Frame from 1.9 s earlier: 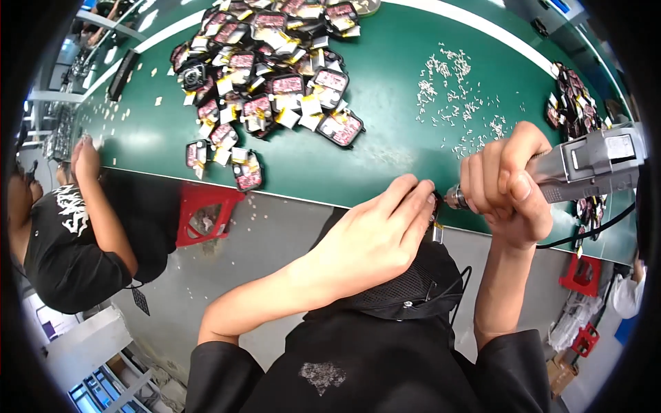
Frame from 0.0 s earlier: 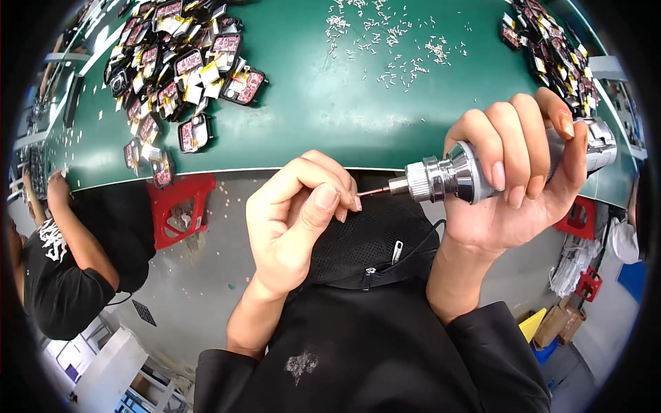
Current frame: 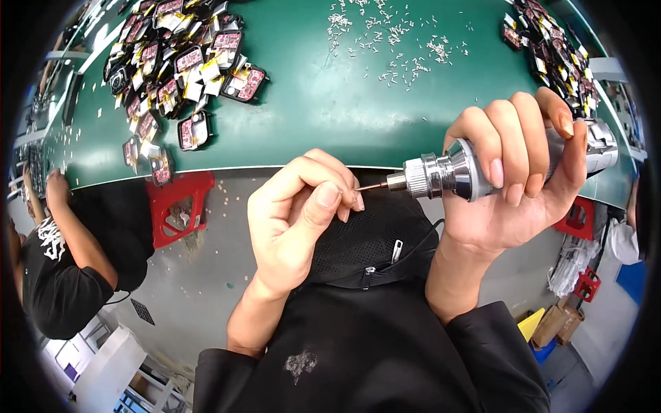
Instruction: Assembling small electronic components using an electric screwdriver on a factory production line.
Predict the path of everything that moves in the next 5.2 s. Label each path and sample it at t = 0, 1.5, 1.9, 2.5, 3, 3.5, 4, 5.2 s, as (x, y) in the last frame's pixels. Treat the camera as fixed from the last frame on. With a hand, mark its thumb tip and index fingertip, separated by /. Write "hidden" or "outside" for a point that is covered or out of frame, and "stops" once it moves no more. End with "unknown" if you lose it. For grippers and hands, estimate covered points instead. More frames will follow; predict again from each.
silver electric screwdriver: (501, 167) (498, 124) (478, 112) (483, 112) (481, 181) (441, 176) (466, 173) (455, 83)
black casing with red circuit board: hidden hidden (113, 19) outside (369, 76) (383, 84) (364, 84) (314, 115)
tiny silver screw: (358, 189) hidden hidden (349, 134) (360, 210) hidden hidden hidden
left hand: (334, 187)/(343, 195) (185, 53)/(182, 44) (115, 24)/(98, 33) outside (339, 147)/(356, 110) (350, 154)/(361, 123) (349, 174)/(357, 136) (350, 174)/(362, 137)
right hand: (585, 132)/(570, 134) (528, 96)/(516, 103) (491, 89)/(481, 102) (516, 93)/(496, 102) (514, 161)/(497, 167) (424, 159)/(411, 163) (478, 157)/(469, 152) (499, 38)/(463, 71)

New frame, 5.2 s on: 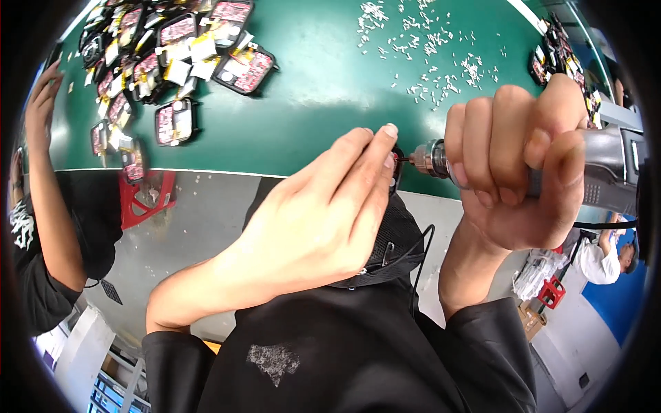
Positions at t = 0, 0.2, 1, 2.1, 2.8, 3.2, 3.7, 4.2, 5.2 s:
silver electric screwdriver: (532, 165) (561, 166) (542, 196) (531, 189) (530, 192) (539, 213) (535, 250) (535, 232) (540, 213)
black casing with red circuit board: (387, 170) (387, 191) hidden hidden hidden hidden hidden hidden hidden
tiny silver screw: hidden hidden hidden hidden hidden (381, 159) (387, 240) (401, 228) (406, 191)
left hand: (361, 192)/(385, 157) (366, 196)/(388, 163) (149, 84)/(122, 59) (306, 33)/outside outside (364, 161)/(373, 153) (385, 239)/(390, 239) (392, 217)/(397, 237) (414, 202)/(412, 209)
right hand: (590, 150)/(542, 155) (571, 145)/(546, 147) (566, 174)/(551, 180) (546, 168)/(537, 173) (543, 172)/(533, 180) (574, 195)/(564, 200) (613, 251)/(602, 249) (610, 232)/(599, 228) (604, 209)/(594, 206)

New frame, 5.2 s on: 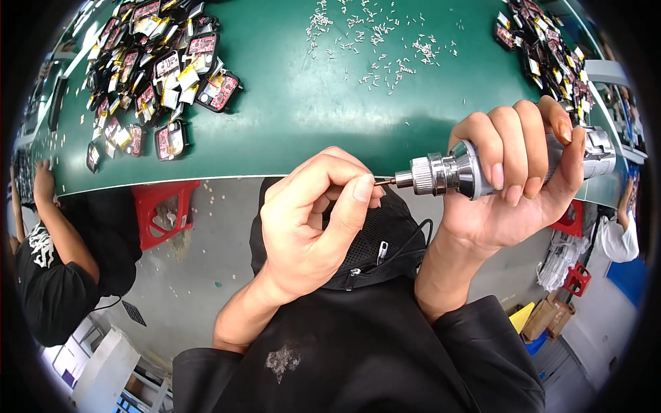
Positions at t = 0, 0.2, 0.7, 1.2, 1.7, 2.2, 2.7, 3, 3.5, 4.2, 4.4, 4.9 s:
silver electric screwdriver: (506, 165) (502, 140) (514, 141) (528, 142) (504, 141) (436, 200) (429, 188) (486, 140) (449, 113) (559, 132) (547, 156) (515, 156)
black casing with red circuit board: hidden hidden hidden hidden (310, 150) (331, 151) (341, 168) (351, 176) (368, 184) (286, 141) hidden hidden
tiny silver screw: (353, 170) (354, 164) (367, 163) (377, 163) (386, 163) (302, 254) (333, 196) (355, 156) (339, 139) hidden hidden hidden
left hand: (361, 178)/(369, 189) (285, 134)/(299, 114) (95, 32)/(88, 30) (118, 3)/(111, 1) (284, 155)/(306, 94) (313, 150)/(328, 130) (313, 187)/(326, 145) (310, 192)/(325, 147) (314, 190)/(333, 150) (252, 163)/(260, 113) (104, 102)/(94, 76) (277, 50)/(286, 28)
right hand: (584, 142)/(568, 139) (574, 115)/(562, 112) (538, 123)/(530, 128) (547, 130)/(538, 135) (544, 121)/(532, 125) (443, 177)/(433, 184) (426, 175)/(413, 181) (600, 120)/(553, 113) (541, 54)/(484, 79) (595, 138)/(567, 118) (578, 141)/(563, 140) (537, 135)/(524, 138)

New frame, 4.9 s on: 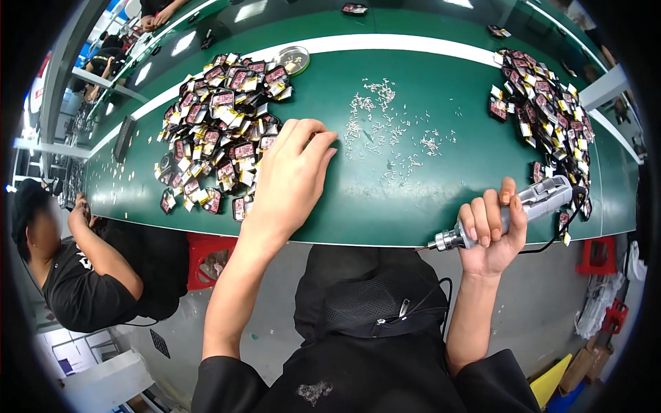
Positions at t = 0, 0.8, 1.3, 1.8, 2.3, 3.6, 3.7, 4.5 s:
silver electric screwdriver: (501, 217) (500, 218) (500, 220) (479, 243) (457, 249) (484, 214) (483, 210) (487, 216)
black casing with red circuit board: hidden hidden hidden hidden hidden (172, 66) (172, 66) (195, 54)
tiny silver screw: hidden hidden hidden (373, 265) (363, 265) (392, 242) (392, 240) hidden
left hand: (325, 151)/(330, 135) (340, 135)/(340, 130) (337, 129)/(337, 127) (362, 256)/(363, 254) (361, 262)/(362, 267) (171, 81)/(162, 81) (173, 80)/(164, 79) (194, 60)/(199, 42)
right hand: (518, 195)/(508, 200) (517, 197)/(508, 203) (518, 198)/(508, 204) (534, 206)/(519, 211) (525, 214)/(501, 218) (499, 189)/(490, 199) (500, 190)/(490, 197) (505, 200)/(496, 208)

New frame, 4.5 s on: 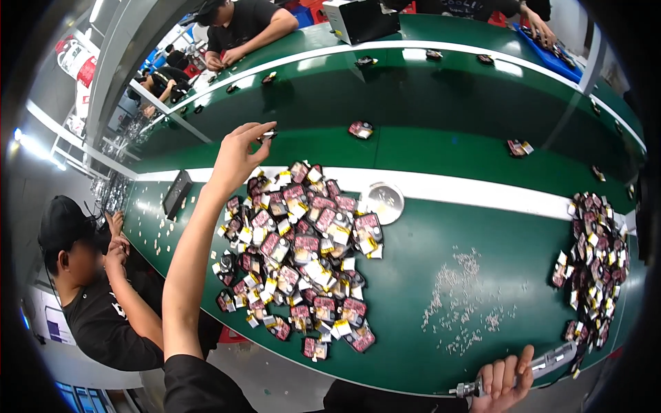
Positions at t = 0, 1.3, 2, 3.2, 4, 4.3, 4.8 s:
silver electric screwdriver: (513, 374) (451, 401) (483, 382) (522, 386) (513, 376) stops
black casing with red circuit board: (265, 134) (420, 370) (422, 371) (244, 282) hidden hidden hidden
left hand: (265, 144)/(272, 123) (404, 369)/(422, 363) (399, 380)/(419, 366) (255, 299)/(247, 280) (415, 299)/(419, 298) (409, 294)/(406, 295) (403, 317)/(407, 316)
right hand: (531, 364)/(522, 367) (439, 391)/(434, 392) (535, 374)/(501, 379) (541, 386)/(534, 375) (525, 365)/(515, 369) stops

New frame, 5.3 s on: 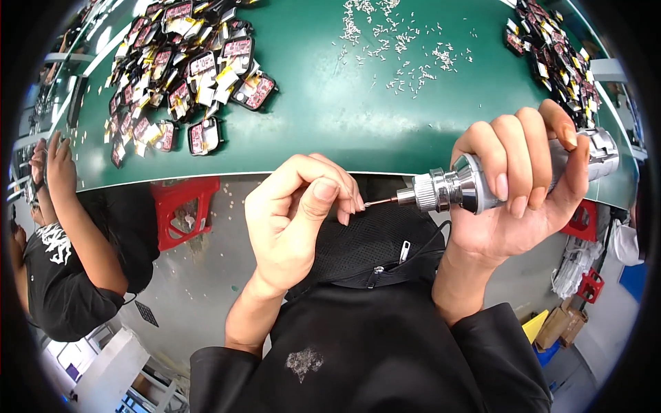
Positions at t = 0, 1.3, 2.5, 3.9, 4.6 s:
silver electric screwdriver: (506, 177) (513, 138) (509, 132) (494, 120) (467, 101)
black casing with red circuit board: hidden hidden (302, 111) (371, 161) (373, 161)
tiny silver screw: (367, 204) (393, 160) (402, 157) (384, 142) (367, 128)
left hand: (334, 180)/(345, 193) (144, 105)/(167, 114) (266, 138)/(288, 69) (339, 189)/(356, 147) (343, 184)/(362, 146)
right hand: (586, 144)/(570, 144) (544, 113)/(533, 116) (538, 111)/(527, 114) (588, 89)/(537, 77) (535, 55)/(486, 71)

